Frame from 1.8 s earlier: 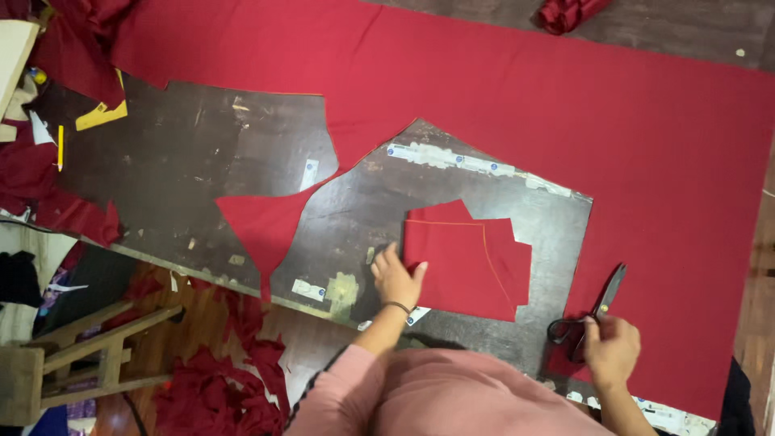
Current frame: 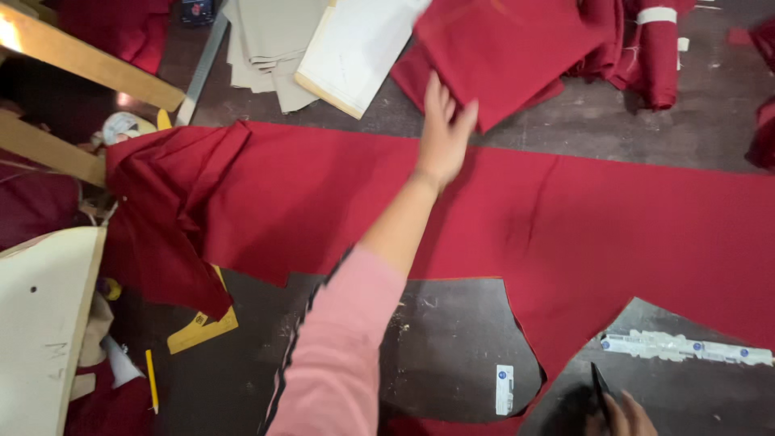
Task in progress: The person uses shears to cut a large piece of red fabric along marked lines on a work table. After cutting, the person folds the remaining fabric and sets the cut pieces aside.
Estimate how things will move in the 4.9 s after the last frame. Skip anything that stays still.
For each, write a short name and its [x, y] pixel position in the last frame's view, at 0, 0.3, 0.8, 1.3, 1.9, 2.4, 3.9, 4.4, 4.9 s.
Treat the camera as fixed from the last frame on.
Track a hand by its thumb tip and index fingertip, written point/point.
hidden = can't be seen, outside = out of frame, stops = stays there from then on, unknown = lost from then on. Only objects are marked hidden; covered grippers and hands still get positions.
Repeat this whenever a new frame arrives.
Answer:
small cut red fabric panel: [509, 51] [479, 91] stops
black tailor's shears: [603, 397] [602, 388] [572, 407] outside outside outside hidden [238, 421] outside
large red fabric sheet: [509, 212] [478, 217] [493, 250] [545, 262] [545, 262] [545, 262] [475, 254] [479, 265] [503, 271]
left hand: [478, 102]/[436, 70] [405, 310]/[398, 276] [461, 373]/[461, 339] outside outside outside [398, 385]/[401, 379] [258, 411]/[255, 387] outside
right hand: [596, 419]/[607, 399] [588, 381]/[609, 371] [548, 420]/[561, 371] outside outside outside unknown

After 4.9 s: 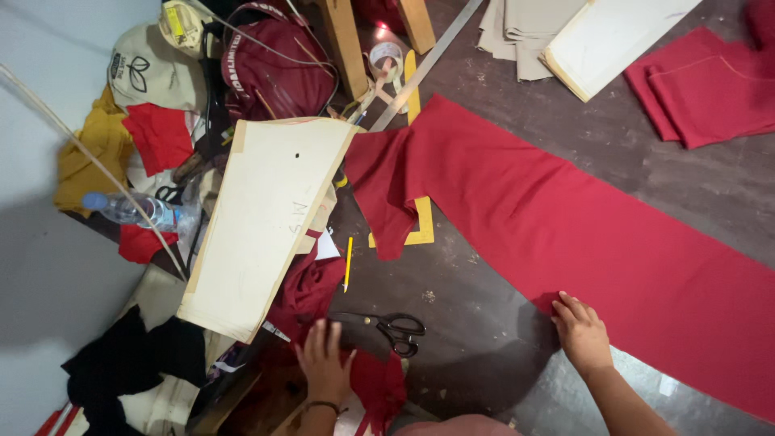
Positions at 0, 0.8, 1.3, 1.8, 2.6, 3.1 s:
large red fabric sheet: [648, 279] [630, 328] outside outside outside [615, 330]
left hand: [356, 353]/[341, 328] [479, 291]/[488, 277] [478, 316]/[493, 299] outside outside/[373, 428] [467, 166]/[504, 130]
right hand: [554, 321]/[555, 305] [593, 383]/[600, 375] outside outside unknown

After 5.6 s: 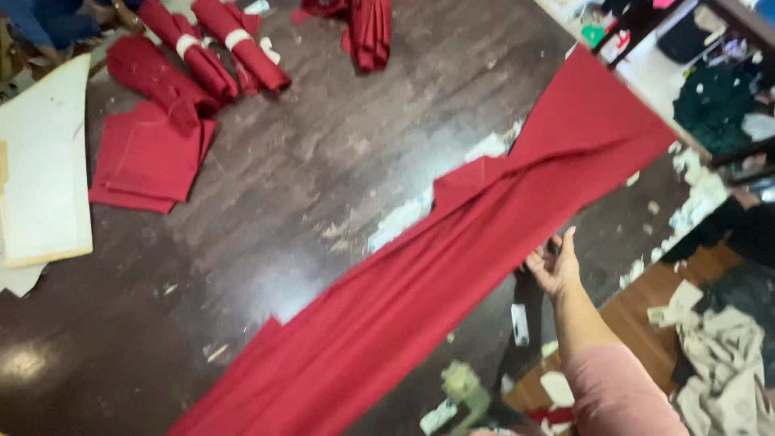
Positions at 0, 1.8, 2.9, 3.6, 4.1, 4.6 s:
large red fabric sheet: [418, 285] [331, 302] [361, 310] [411, 290] [428, 255] [466, 216]
right hand: [570, 231]/[551, 239] [535, 279]/[535, 262] [426, 345]/[430, 336] [511, 280]/[509, 274] [528, 271]/[538, 266] [579, 265]/[591, 260]

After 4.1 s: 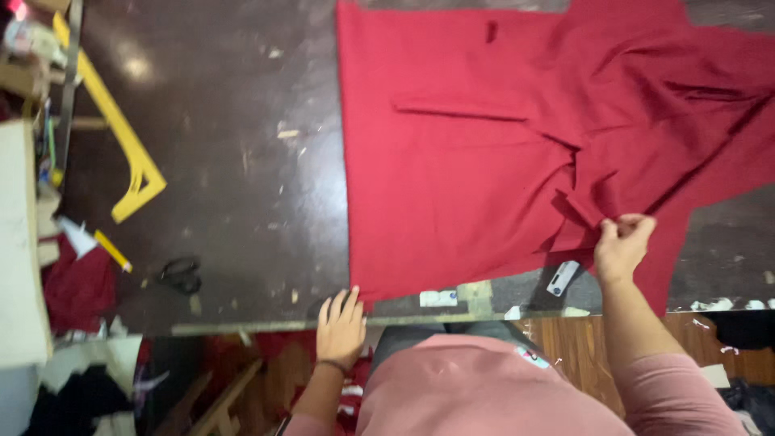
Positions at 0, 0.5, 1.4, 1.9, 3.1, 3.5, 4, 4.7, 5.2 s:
large red fabric sheet: [533, 145] [594, 135] [620, 100] [646, 98] [576, 100] [565, 120] [564, 121] [576, 112] [581, 108]
left hand: [365, 327]/[363, 309] [406, 254]/[401, 247] outside [542, 118]/[535, 101] [378, 174]/[366, 167] [362, 162]/[352, 161] [353, 144]/[344, 148] [359, 130]/[354, 136] [402, 211]/[369, 216]
right hand: [612, 228]/[628, 228] [664, 258]/[682, 262] outside outside [560, 144]/[572, 117] [650, 22]/[659, 26] [559, 49]/[578, 26] outside [639, 157]/[666, 164]

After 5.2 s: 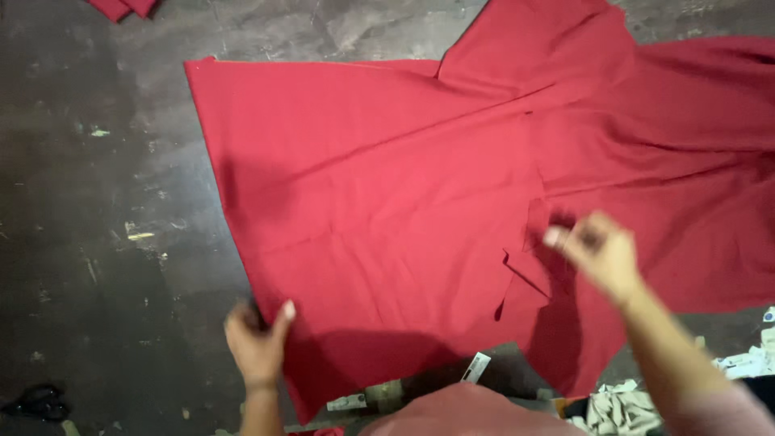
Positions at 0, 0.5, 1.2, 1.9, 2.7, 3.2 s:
large red fabric sheet: [484, 200] [487, 223] [506, 248] [511, 232] [551, 199] [504, 185]
left hand: [290, 315]/[256, 317] [299, 362]/[284, 362] [296, 375]/[282, 372] [298, 369]/[281, 366] unknown
right hand: [552, 244]/[579, 253] [612, 284]/[622, 293] [630, 336]/[659, 333] [585, 359]/[593, 351] [665, 44]/[687, 13] outside

